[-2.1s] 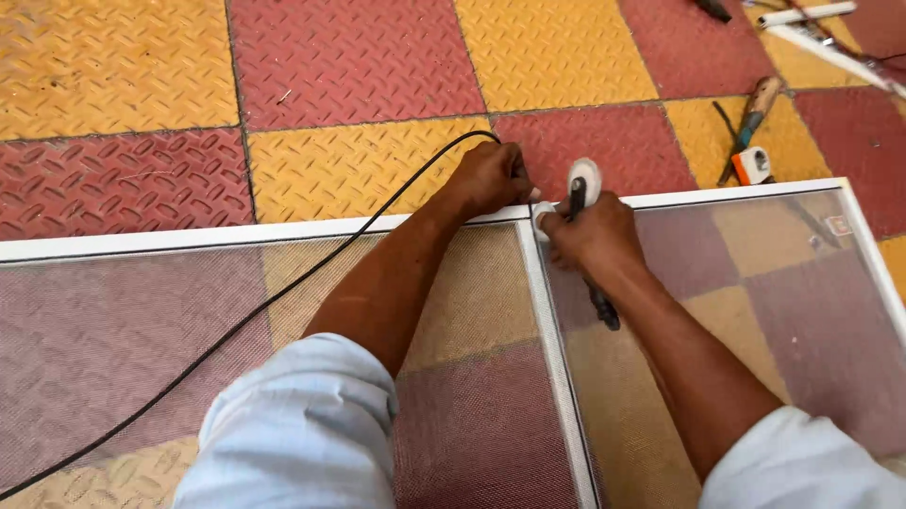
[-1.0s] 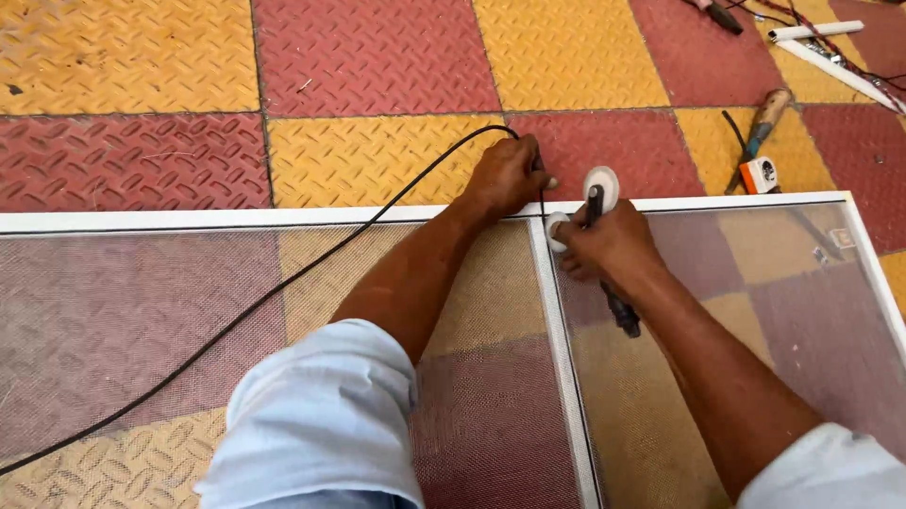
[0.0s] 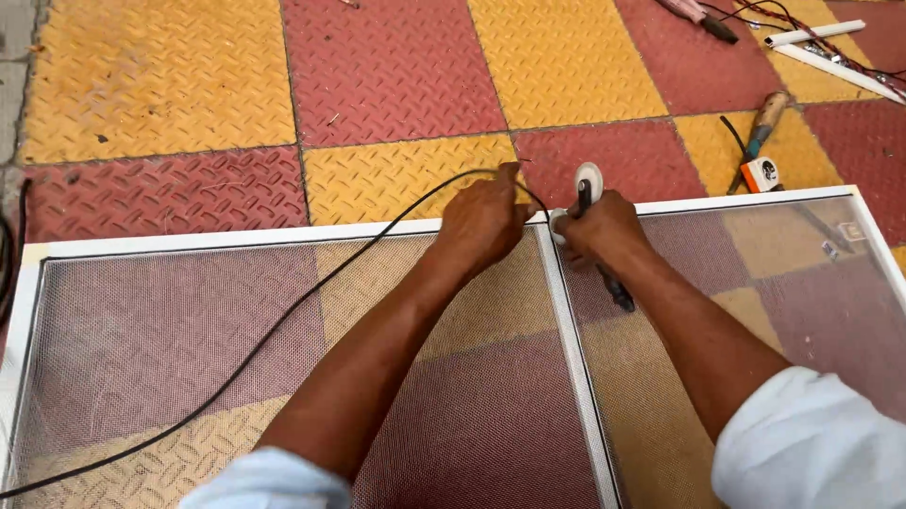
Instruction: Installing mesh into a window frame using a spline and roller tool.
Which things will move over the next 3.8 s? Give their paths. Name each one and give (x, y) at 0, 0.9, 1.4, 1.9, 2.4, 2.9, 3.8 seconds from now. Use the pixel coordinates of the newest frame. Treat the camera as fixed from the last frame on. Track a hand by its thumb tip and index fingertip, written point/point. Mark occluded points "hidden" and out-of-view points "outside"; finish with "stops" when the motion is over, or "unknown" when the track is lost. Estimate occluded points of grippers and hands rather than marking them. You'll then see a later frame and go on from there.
black spline roller with white wheels: (587, 232) (597, 246) (610, 269) (586, 239) (581, 247) outside outside
left hand: (528, 208)/(511, 169) (531, 266)/(499, 246) (500, 250)/(484, 205) (493, 243)/(487, 208) (495, 249)/(485, 208) (567, 340)/(543, 275) (629, 437)/(610, 374)
right hand: (551, 222)/(566, 228) (558, 237)/(568, 245) (563, 255)/(573, 262) (555, 233)/(565, 238) (554, 239)/(567, 244) (616, 485)/(637, 490) outside

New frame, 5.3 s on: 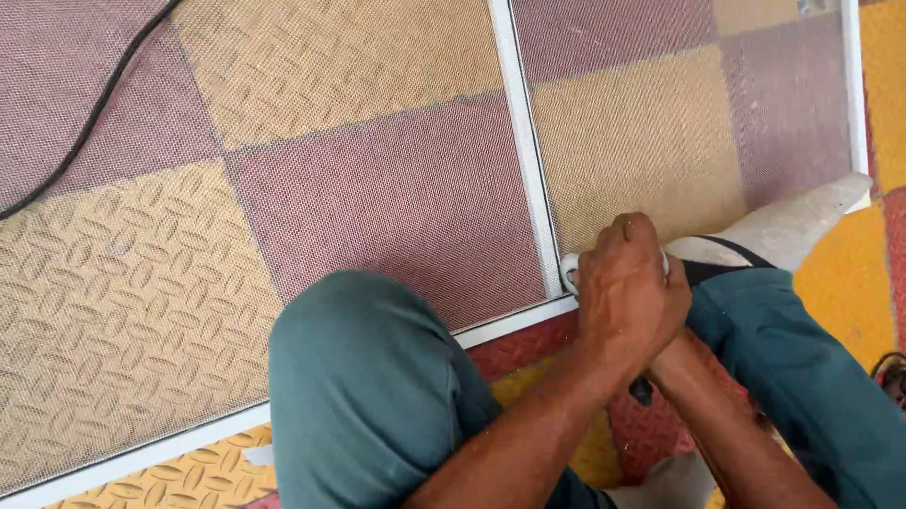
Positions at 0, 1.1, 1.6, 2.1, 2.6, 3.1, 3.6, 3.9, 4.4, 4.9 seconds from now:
black spline roller with white wheels: (623, 300) (623, 298) (629, 303) (636, 314) (621, 308) (620, 303) (625, 302) (620, 311) (629, 313) (627, 308)
left hand: (668, 255)/(646, 233) (655, 246)/(633, 229) (676, 255)/(653, 235) (695, 289)/(672, 275) (684, 272)/(659, 268) (677, 279)/(661, 270) (676, 268)/(655, 260) (677, 276)/(654, 266) (672, 259)/(648, 254) (661, 256)/(638, 255)
right hand: (625, 323)/(626, 313) (644, 333)/(650, 316) (614, 305)/(625, 283) (625, 310)/(630, 289) (607, 312)/(614, 289) (594, 291)/(593, 279) (605, 293)/(602, 277) (627, 309)/(616, 299) (616, 309)/(611, 297) (596, 291)/(599, 278)

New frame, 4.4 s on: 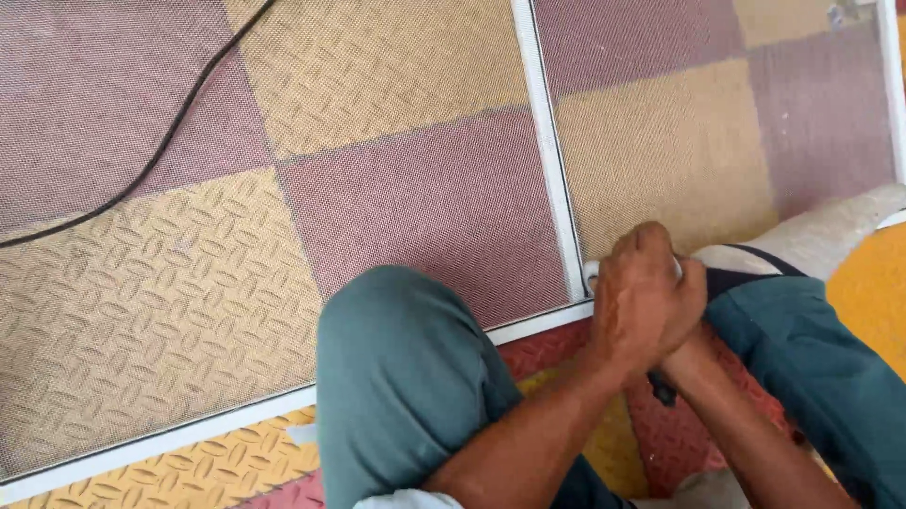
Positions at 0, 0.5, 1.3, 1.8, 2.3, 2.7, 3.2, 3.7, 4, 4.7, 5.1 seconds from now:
black spline roller with white wheels: (640, 304) (637, 299) (629, 292) (657, 319) (651, 308) (645, 305) (655, 305) (668, 300) (665, 293) (654, 307) (645, 303)
left hand: (683, 249)/(658, 244) (671, 245)/(649, 245) (704, 242)/(645, 226) (785, 316)/(725, 266) (741, 296)/(700, 258) (737, 294)/(693, 258) (718, 268)/(671, 245) (708, 266)/(667, 239) (710, 258)/(669, 232) (701, 263)/(662, 241) (699, 262)/(660, 241)
right hand: (628, 301)/(623, 290) (608, 283)/(611, 270) (591, 276)/(604, 264) (627, 303)/(626, 293) (640, 299)/(626, 283) (653, 300)/(638, 281) (638, 287)/(634, 278) (633, 288)/(632, 279) (633, 300)/(636, 287) (626, 284)/(640, 270) (623, 288)/(630, 286)

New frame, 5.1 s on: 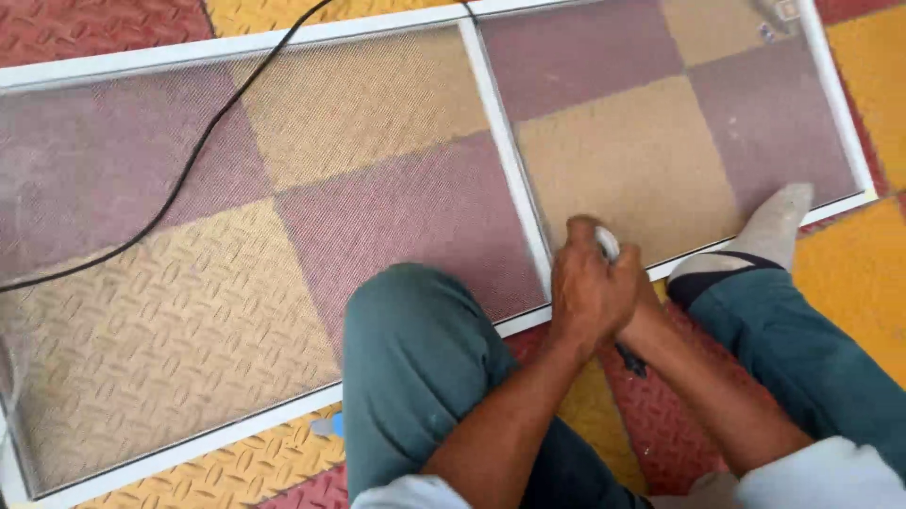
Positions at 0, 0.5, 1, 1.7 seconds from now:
black spline roller with white wheels: (603, 293) (606, 252) (596, 310) (899, 244)
left hand: (631, 245)/(599, 232) (639, 189)/(585, 178) (446, 123)/(464, 142) (518, 170)/(504, 172)
right hand: (589, 285)/(597, 283) (584, 252)/(591, 260) (565, 292)/(562, 289) (825, 233)/(825, 222)

